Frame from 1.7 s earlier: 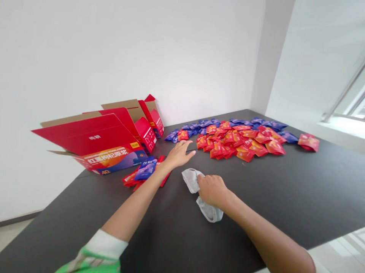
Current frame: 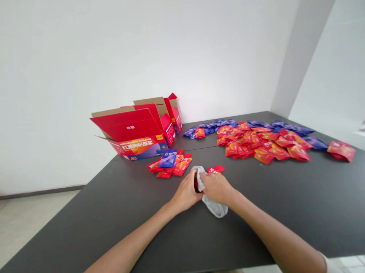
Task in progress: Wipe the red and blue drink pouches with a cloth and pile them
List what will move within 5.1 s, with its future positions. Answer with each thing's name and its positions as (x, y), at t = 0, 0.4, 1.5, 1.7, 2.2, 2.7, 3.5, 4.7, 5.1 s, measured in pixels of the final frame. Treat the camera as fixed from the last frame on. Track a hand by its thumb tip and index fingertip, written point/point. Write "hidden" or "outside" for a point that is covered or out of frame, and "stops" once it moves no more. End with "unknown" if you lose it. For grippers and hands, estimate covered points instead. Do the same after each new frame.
light gray cloth: (210, 197) (211, 194) (227, 178) (227, 176) (225, 181) (221, 184) (227, 181) (208, 200) (213, 185)
red drink pouch: (209, 175) (209, 176) (205, 177) (190, 166) (182, 165) stops
red drink pouch: hidden hidden hidden hidden hidden hidden (219, 143) (212, 183) (204, 187)
left hand: (207, 193)/(204, 174) (206, 194)/(203, 170) (200, 190)/(203, 171) (184, 177)/(185, 163) (168, 164)/(164, 153) (228, 154)/(222, 143) (216, 148)/(220, 143) (207, 197)/(204, 178) (205, 199)/(199, 180)
right hand: (210, 183)/(206, 177) (210, 183)/(206, 176) (229, 170)/(228, 167) (227, 168)/(227, 166) (225, 173)/(224, 171) (223, 177)/(221, 172) (228, 171)/(227, 168) (206, 190)/(201, 184) (215, 177)/(212, 172)

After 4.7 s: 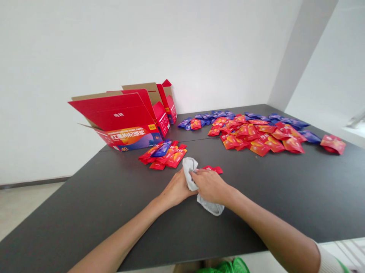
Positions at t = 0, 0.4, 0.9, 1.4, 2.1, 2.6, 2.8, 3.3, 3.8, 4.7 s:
light gray cloth: (202, 191) (208, 177) (209, 178) (203, 192) (206, 178) (215, 173) (205, 186) (219, 172) (226, 169) (220, 172)
red drink pouch: (206, 174) (198, 178) (198, 178) (205, 172) (200, 175) (197, 178) (198, 177) (199, 176) (176, 154) (156, 152)
left hand: (201, 189)/(199, 170) (199, 190)/(193, 172) (198, 190)/(193, 174) (198, 189)/(197, 173) (197, 189)/(193, 177) (198, 189)/(193, 177) (198, 189)/(193, 178) (199, 188)/(193, 174) (170, 157)/(167, 153) (214, 134)/(208, 124)
right hand: (201, 181)/(196, 175) (210, 169)/(207, 164) (205, 174)/(202, 172) (203, 181)/(197, 177) (205, 167)/(208, 159) (209, 172)/(209, 169) (203, 179)/(201, 173) (214, 167)/(214, 164) (221, 162)/(222, 161) (219, 166)/(218, 163)

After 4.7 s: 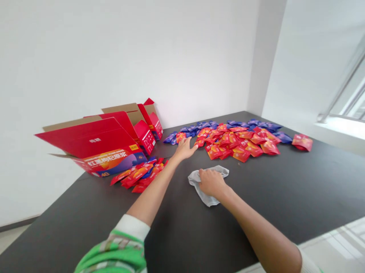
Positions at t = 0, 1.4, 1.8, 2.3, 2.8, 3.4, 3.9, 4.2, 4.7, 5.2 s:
light gray cloth: (205, 187) (191, 206) (187, 212) (196, 196) (196, 196) (217, 183) (214, 186) (209, 189) (209, 185) (214, 184)
red drink pouch: (200, 143) (174, 203) (201, 186) (179, 199) (178, 199) (164, 180) (152, 175) stops
red drink pouch: hidden hidden hidden hidden hidden (213, 152) (213, 152) (213, 152) (216, 150) (196, 152)
left hand: (197, 147)/(191, 138) (183, 211)/(176, 194) (184, 212)/(177, 186) (184, 211)/(177, 182) (184, 210)/(177, 181) (160, 192)/(155, 175) (144, 175)/(131, 162) (192, 155)/(186, 139) (219, 156)/(216, 145) (187, 159)/(192, 153)
right hand: (203, 181)/(203, 177) (181, 201)/(180, 193) (181, 201)/(181, 194) (188, 192)/(188, 187) (189, 194)/(187, 188) (213, 176)/(213, 174) (210, 178)/(208, 176) (205, 181)/(204, 176) (204, 179)/(204, 175) (211, 175)/(210, 172)

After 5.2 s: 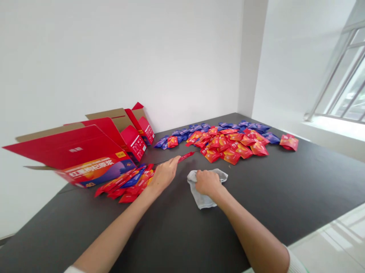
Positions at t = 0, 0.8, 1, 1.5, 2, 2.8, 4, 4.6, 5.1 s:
light gray cloth: (204, 190) (187, 205) (181, 213) (182, 209) (186, 205) (178, 214) (197, 194) stops
red drink pouch: (185, 157) (164, 210) (159, 217) (162, 212) (163, 210) (157, 217) (132, 174) (125, 175) (125, 175)
open red cardboard box: (83, 158) (83, 158) (83, 158) (83, 158) (83, 158) (83, 158) (83, 158) (87, 158) (94, 149)
left hand: (176, 165)/(181, 158) (171, 226)/(167, 202) (171, 227)/(166, 197) (170, 227)/(163, 190) (170, 225)/(162, 189) (170, 224)/(161, 187) (132, 179)/(126, 171) (106, 176)/(103, 173) (116, 165)/(113, 163)
right hand: (200, 181)/(200, 177) (180, 198)/(180, 191) (174, 207)/(173, 199) (176, 203)/(176, 196) (178, 202)/(177, 196) (173, 206)/(171, 198) (190, 186)/(192, 184) stops

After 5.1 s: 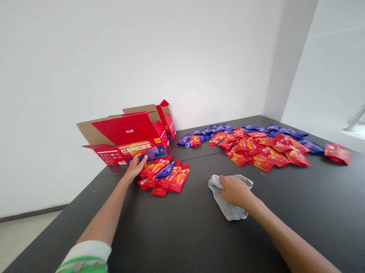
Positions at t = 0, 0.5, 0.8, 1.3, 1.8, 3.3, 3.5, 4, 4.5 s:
light gray cloth: (229, 197) (230, 197) (229, 197) (228, 196) (227, 195) (216, 203) (213, 205) (221, 200) (229, 195)
red drink pouch: (195, 140) (195, 140) (195, 140) (195, 140) (194, 138) (196, 204) (194, 205) (199, 201) (182, 163)
left hand: (147, 156)/(142, 155) (148, 159)/(146, 161) (140, 158)/(139, 158) (190, 143)/(186, 139) (201, 142)/(197, 137) (203, 215)/(193, 183) (204, 215)/(194, 184) (203, 213)/(198, 186) (186, 169)/(180, 160)
right hand: (222, 187)/(222, 185) (222, 186)/(222, 185) (221, 187)/(223, 185) (224, 189)/(222, 185) (223, 190)/(221, 183) (208, 197)/(207, 191) (207, 200)/(205, 192) (215, 193)/(213, 188) (225, 187)/(222, 183)

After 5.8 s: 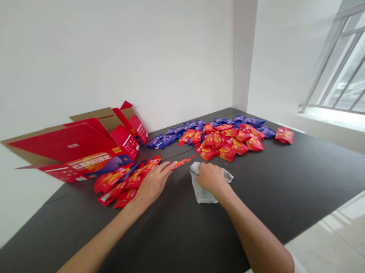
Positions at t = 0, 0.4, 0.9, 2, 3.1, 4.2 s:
light gray cloth: (206, 184) (188, 207) (186, 204) (177, 214) (193, 194) (199, 191)
red drink pouch: (179, 164) (163, 222) (162, 220) (159, 219) (169, 217) (149, 163)
left hand: (170, 174)/(176, 163) (170, 235)/(169, 204) (165, 231)/(159, 200) (161, 222)/(163, 212) (164, 224)/(166, 219) (154, 172)/(150, 162)
right hand: (200, 174)/(203, 172) (179, 198)/(179, 191) (173, 203)/(175, 197) (166, 212)/(165, 203) (183, 189)/(185, 184) (193, 182)/(194, 179)

